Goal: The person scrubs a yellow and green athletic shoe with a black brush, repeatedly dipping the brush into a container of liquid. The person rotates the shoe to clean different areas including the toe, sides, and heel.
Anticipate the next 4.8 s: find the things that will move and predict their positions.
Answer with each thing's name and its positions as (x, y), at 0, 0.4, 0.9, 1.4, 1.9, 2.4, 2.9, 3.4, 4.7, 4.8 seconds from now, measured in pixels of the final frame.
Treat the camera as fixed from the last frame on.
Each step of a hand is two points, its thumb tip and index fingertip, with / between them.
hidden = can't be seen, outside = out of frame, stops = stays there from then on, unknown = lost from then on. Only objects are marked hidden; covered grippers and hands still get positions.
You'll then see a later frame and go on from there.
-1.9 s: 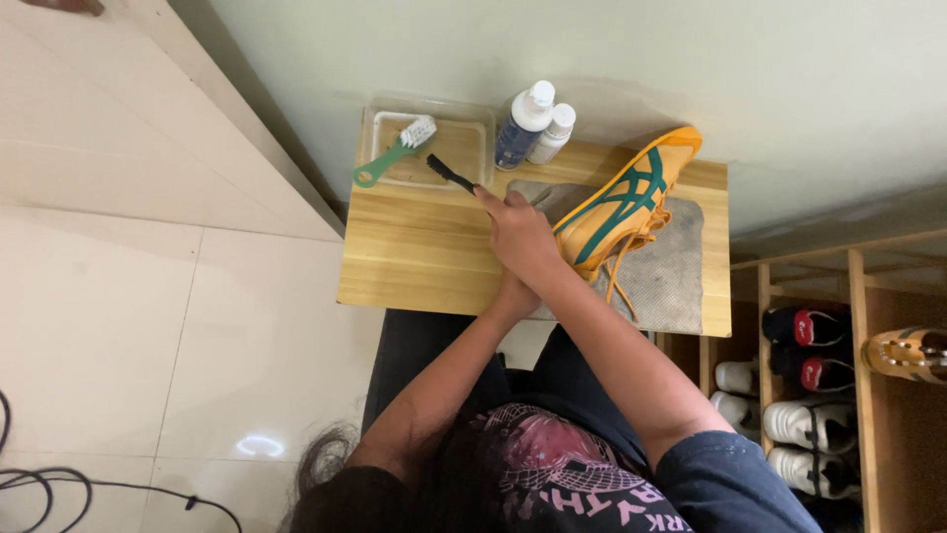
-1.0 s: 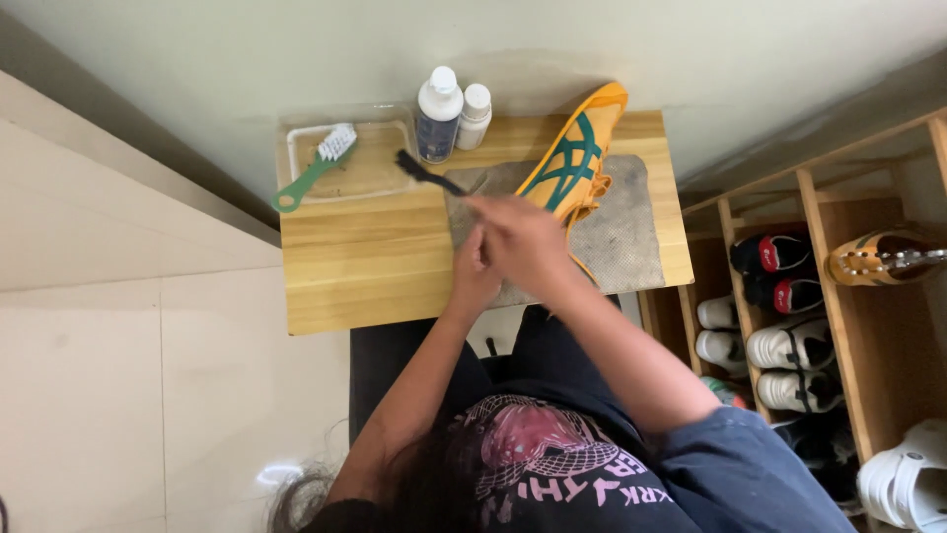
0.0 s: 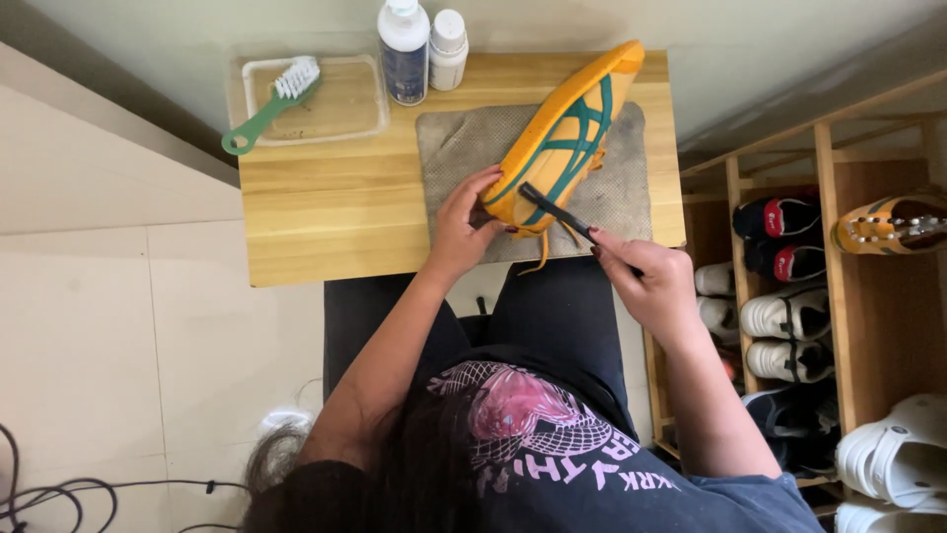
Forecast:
yellow and green athletic shoe: (564, 142) (563, 140) (561, 139) (559, 132) (559, 132) (555, 123) (553, 121) (551, 122) (557, 127) (559, 129)
black brush: (574, 225) (564, 224) (555, 229) (556, 229) (562, 228) (567, 210) (556, 219) (539, 226) (547, 212) (543, 219)
left hand: (518, 222)/(503, 176) (513, 219)/(500, 174) (514, 218)/(496, 172) (513, 216)/(493, 169) (510, 212)/(493, 168) (502, 208)/(479, 164) (501, 207)/(480, 165) (499, 207)/(476, 165) (508, 213)/(487, 166) (508, 213)/(487, 167)
right hand: (600, 248)/(589, 232) (595, 251)/(579, 242) (586, 255)/(570, 248) (589, 257)/(574, 249) (595, 256)/(584, 243) (586, 241)/(583, 228) (573, 244)/(572, 229) (571, 257)/(564, 241) (573, 237)/(564, 238) (571, 244)/(556, 237)

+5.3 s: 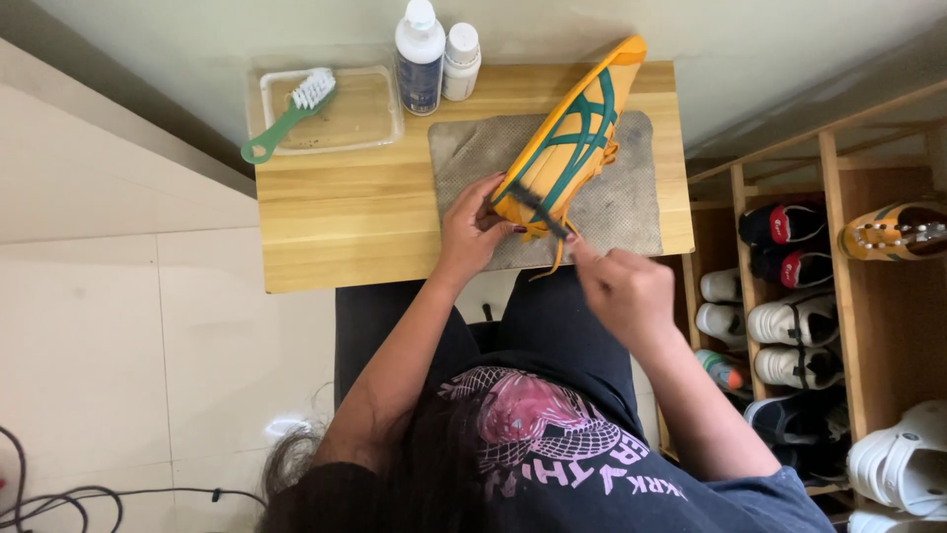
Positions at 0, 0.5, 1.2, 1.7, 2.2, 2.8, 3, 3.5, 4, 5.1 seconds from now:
black brush: (556, 227) (569, 214) (553, 232) (551, 237) (562, 236) (572, 224) (564, 230) (600, 193) (604, 188) (612, 181)
left hand: (521, 220)/(501, 175) (521, 222)/(503, 176) (521, 222)/(501, 175) (521, 221)/(501, 174) (518, 219)/(500, 174) (516, 218)/(497, 173) (517, 215)/(496, 170) (507, 215)/(487, 169) (503, 211)/(482, 171) (503, 205)/(480, 168)
right hand: (580, 252)/(572, 252) (594, 241)/(584, 237) (579, 258)/(570, 254) (577, 261)/(570, 263) (587, 262)/(582, 255) (590, 248)/(588, 246) (582, 257)/(581, 242) (609, 224)/(610, 207) (612, 220)/(616, 204) (619, 212)/(623, 189)

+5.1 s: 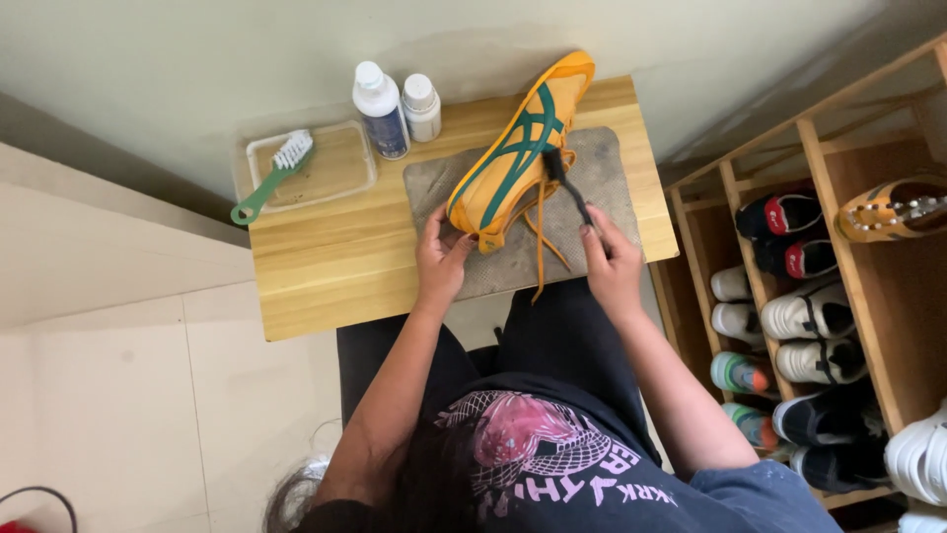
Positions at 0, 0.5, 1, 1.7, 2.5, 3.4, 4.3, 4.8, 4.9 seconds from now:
black brush: (576, 197) (549, 226) (528, 245) (556, 217) (530, 227) (568, 199) (569, 192) (571, 185) (544, 208)
right hand: (587, 226)/(586, 204) (566, 252)/(559, 232) (553, 264)/(545, 250) (578, 248)/(568, 231) (554, 247)/(544, 228) (589, 229)/(581, 212) (591, 222)/(585, 203) (589, 211)/(583, 194) (564, 236)/(559, 219)

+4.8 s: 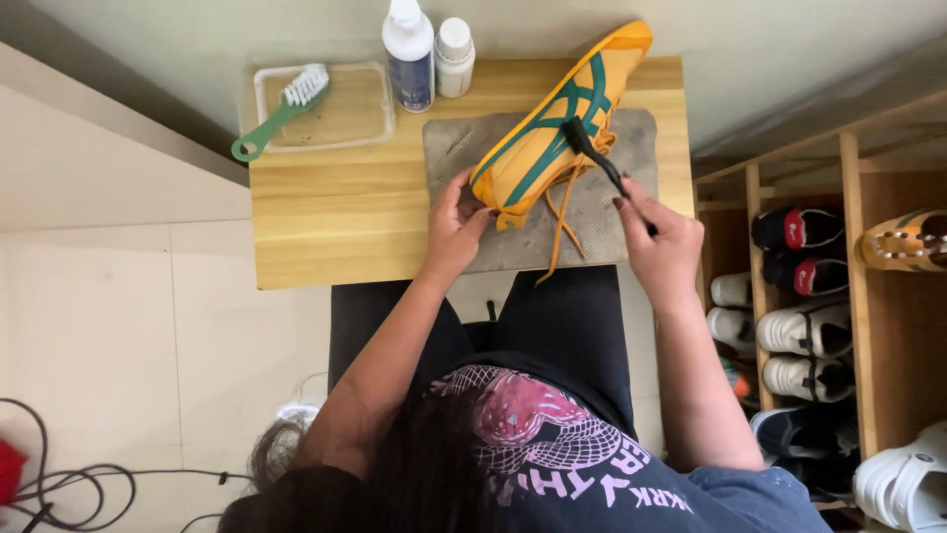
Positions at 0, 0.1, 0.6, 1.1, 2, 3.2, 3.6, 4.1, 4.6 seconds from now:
yellow and green athletic shoe: (562, 124) (562, 124) (561, 125) (573, 138) (574, 143) (550, 127) (537, 130) stops
black brush: (608, 170) (575, 191) (595, 171) (586, 191) (591, 205) (620, 175) (631, 151) (628, 146) (634, 143)
left hand: (493, 206)/(473, 166) (494, 206)/(473, 167) (494, 206)/(476, 167) (504, 213)/(488, 170) (506, 213)/(490, 167) (465, 171)/(470, 170) (455, 173)/(467, 174) stops
right hand: (622, 201)/(620, 182) (591, 224)/(589, 205) (606, 204)/(610, 182) (601, 228)/(595, 205) (608, 244)/(606, 220) (623, 212)/(632, 191) (633, 184)/(641, 163) (628, 182)/(634, 162) (637, 178)/(643, 157)

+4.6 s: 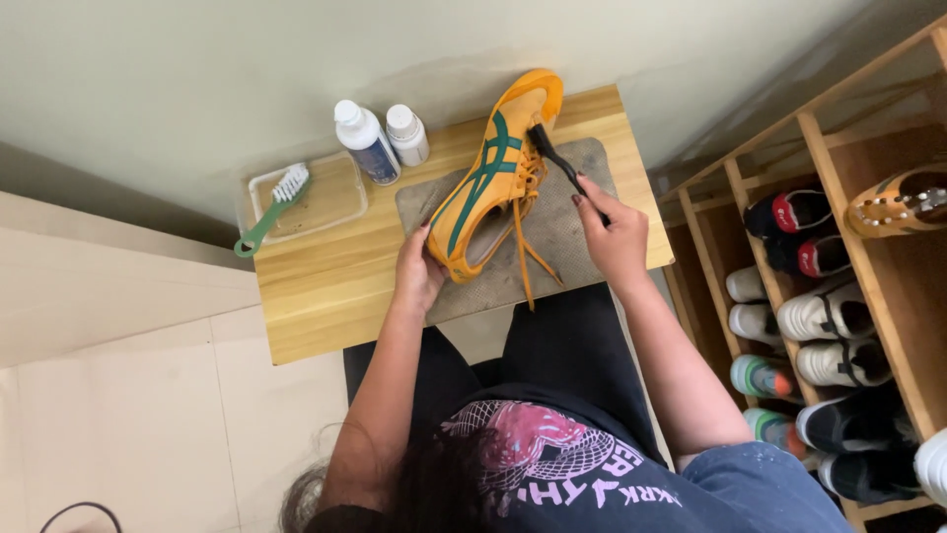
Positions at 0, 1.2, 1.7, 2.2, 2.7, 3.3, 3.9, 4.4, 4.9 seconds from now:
yellow and green athletic shoe: (494, 173) (496, 173) (497, 170) (494, 174) (494, 174) (496, 174) (506, 173) (507, 169) (515, 162)
black brush: (567, 170) (584, 142) (570, 163) (554, 181) (552, 192) (544, 211) (517, 220) (406, 220) (344, 196)
left hand: (427, 221)/(440, 221) (428, 220)/(443, 220) (428, 220)/(442, 219) (425, 222)/(439, 218) (426, 225)/(433, 219) (427, 225)/(434, 216) (437, 227)/(446, 224) (444, 226)/(454, 221) (448, 233)/(465, 232)
right hand: (578, 200)/(577, 181) (590, 171)/(590, 147) (580, 191)/(577, 168) (566, 210)/(562, 188) (565, 221)/(561, 202) (563, 239)/(556, 221) (548, 251)/(536, 231) (439, 233)/(418, 220) (360, 209)/(351, 198)

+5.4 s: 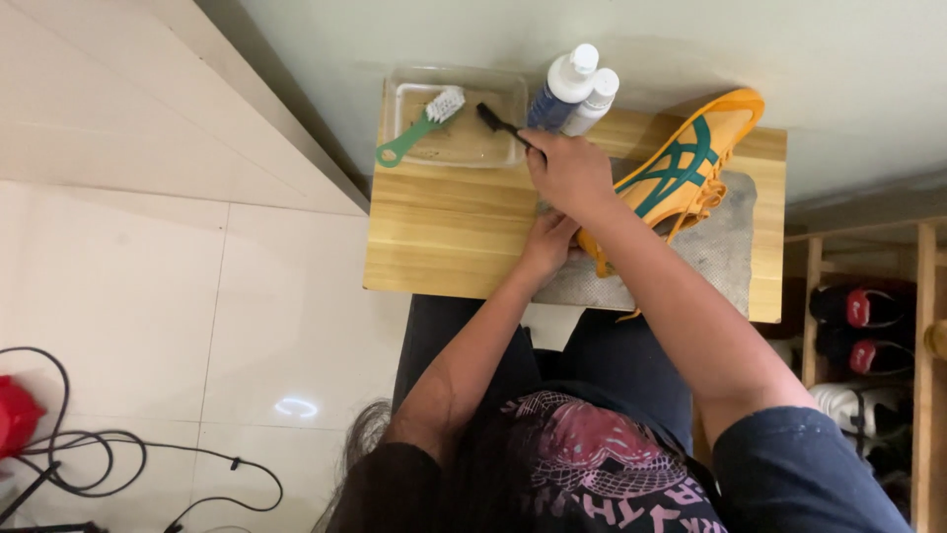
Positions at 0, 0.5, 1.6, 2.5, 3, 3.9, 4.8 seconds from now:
yellow and green athletic shoe: (676, 173) (681, 172) (663, 177) (658, 177) (659, 176) (683, 193) (749, 208)
black brush: (518, 135) (540, 158) (756, 235) (725, 243) (733, 238) (765, 253) (733, 267)
left hand: (583, 206)/(593, 214) (571, 211)/(584, 216) (570, 211)/(577, 210) (566, 206)/(577, 204) (569, 203)/(579, 203) (593, 227)/(597, 226) (690, 261)/(680, 212)
right hand: (534, 150)/(520, 135) (560, 184)/(550, 164) (763, 276)/(769, 253) (729, 281)/(737, 262) (733, 279)/(741, 259) (765, 287)/(776, 269) (738, 301)/(747, 280)

